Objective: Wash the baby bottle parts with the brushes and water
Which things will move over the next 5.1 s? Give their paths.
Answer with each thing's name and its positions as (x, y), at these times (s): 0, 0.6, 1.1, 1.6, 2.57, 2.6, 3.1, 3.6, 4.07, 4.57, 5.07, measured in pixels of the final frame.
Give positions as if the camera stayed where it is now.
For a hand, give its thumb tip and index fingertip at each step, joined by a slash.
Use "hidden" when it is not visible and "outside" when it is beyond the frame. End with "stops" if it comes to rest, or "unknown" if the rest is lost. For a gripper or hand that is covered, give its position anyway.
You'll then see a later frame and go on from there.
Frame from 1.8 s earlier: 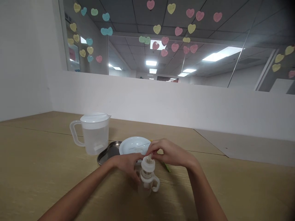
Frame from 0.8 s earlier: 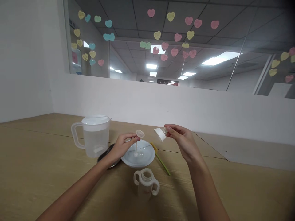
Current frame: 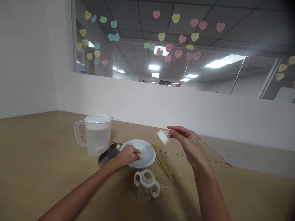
white screw collar ring: (163, 137) (150, 142) (146, 148) (143, 147) (141, 149) (141, 149) (141, 149) (137, 140) (134, 148) (135, 155) (136, 159)
clear silicone nipple: (168, 133) (154, 139) hidden hidden (145, 148) (145, 148) (144, 149) (153, 138) (148, 152) (146, 153) (146, 158)
left hand: (140, 157)/(141, 156) (148, 154)/(147, 132) (152, 153)/(153, 141) (151, 154)/(152, 142) (145, 161)/(147, 140) (145, 161)/(147, 140) (144, 162)/(148, 142) (141, 148)/(143, 135) (136, 154)/(139, 146) (136, 160)/(139, 152) (136, 163)/(138, 152)
right hand: (170, 130)/(168, 128) (155, 135)/(155, 136) (145, 138)/(155, 149) (146, 139)/(147, 150) (145, 142)/(148, 153) (145, 142)/(148, 153) (144, 142)/(146, 153) (155, 132)/(157, 144) (152, 153)/(148, 151) (151, 155)/(147, 151) (157, 145)/(153, 143)

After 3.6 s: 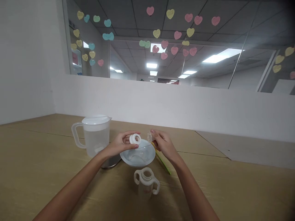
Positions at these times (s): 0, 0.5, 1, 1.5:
white screw collar ring: (135, 139) (133, 148) (134, 154) (135, 158)
clear silicone nipple: (150, 137) (147, 151) (146, 152) (145, 156)
left hand: (139, 147)/(141, 134) (135, 153)/(138, 145) (136, 159)/(138, 151) (135, 162)/(138, 151)
right hand: (152, 130)/(154, 142) (151, 152)/(148, 150) (151, 153)/(146, 150) (155, 143)/(152, 141)

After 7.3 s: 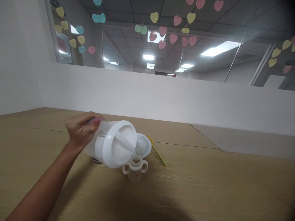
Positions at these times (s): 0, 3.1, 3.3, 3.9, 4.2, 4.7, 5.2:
translucent lidded water pitcher: (110, 142) (87, 129) stops
yellow sponge brush with green handle: (157, 152) (157, 152) (157, 152) (157, 150) (159, 147) (162, 143) (147, 139)
left hand: (97, 116)/(101, 122) (82, 106)/(83, 105) (126, 129)/(129, 129) (134, 151)/(138, 151) (135, 154)/(139, 155) (134, 148)/(136, 150) (133, 132)/(134, 131)

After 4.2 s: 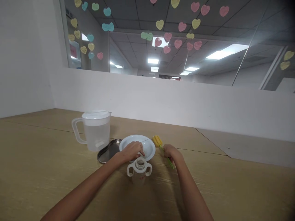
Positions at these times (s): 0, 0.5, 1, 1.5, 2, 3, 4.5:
weighted straw with round disc: hidden hidden (134, 138) (133, 137) (135, 137) (132, 137) (127, 133)
yellow sponge brush with green handle: (163, 150) (166, 146) (152, 141) (146, 139) (146, 138) (141, 140) (138, 153)
left hand: (139, 156)/(143, 157) (139, 150)/(141, 152) (139, 134)/(139, 133) (136, 128)/(135, 131) (136, 131)/(136, 131) (132, 128)/(128, 138) (129, 127)/(129, 124)

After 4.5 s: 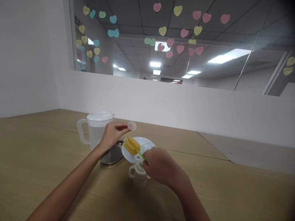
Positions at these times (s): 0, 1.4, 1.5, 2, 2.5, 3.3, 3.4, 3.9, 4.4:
weighted straw with round disc: (131, 134) (123, 129) (120, 130) (113, 150) (112, 156) (114, 152) stops
yellow sponge brush with green handle: (141, 154) (148, 148) (151, 146) (152, 142) (153, 141) (158, 138) stops
left hand: (133, 129)/(132, 126) (126, 122)/(127, 121) (123, 123)/(124, 124) (120, 142)/(118, 146) (119, 148)/(118, 149) (144, 157)/(142, 154) (143, 157)/(142, 154) (140, 153)/(140, 152) unknown
right hand: (149, 162)/(149, 168) (154, 153)/(153, 160) (157, 151)/(157, 160) (159, 148)/(164, 158) (159, 149)/(165, 156) (165, 147)/(170, 153) (164, 147)/(169, 153) stops

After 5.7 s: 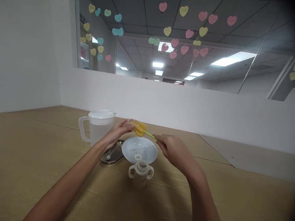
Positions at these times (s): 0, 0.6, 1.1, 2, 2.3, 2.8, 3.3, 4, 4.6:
yellow sponge brush with green handle: (150, 135) (146, 137) (145, 138) (146, 137) (151, 133) stops
clear plastic bottle cap: (130, 125) (132, 131) (129, 131) (131, 133) (121, 124) (116, 146) (118, 150) (119, 147) hidden
left hand: (134, 126)/(135, 122) (133, 128)/(132, 132) (132, 128)/(132, 132) (133, 134)/(135, 131) (124, 125)/(123, 120) (115, 149)/(121, 140) (119, 151)/(127, 141) (136, 152)/(143, 153) (139, 147)/(141, 145)
right hand: (159, 142)/(156, 147) (157, 142)/(150, 148) (154, 143)/(148, 149) (155, 140)/(152, 146) (158, 137)/(154, 139) (161, 138)/(155, 140) (161, 137)/(156, 139) stops

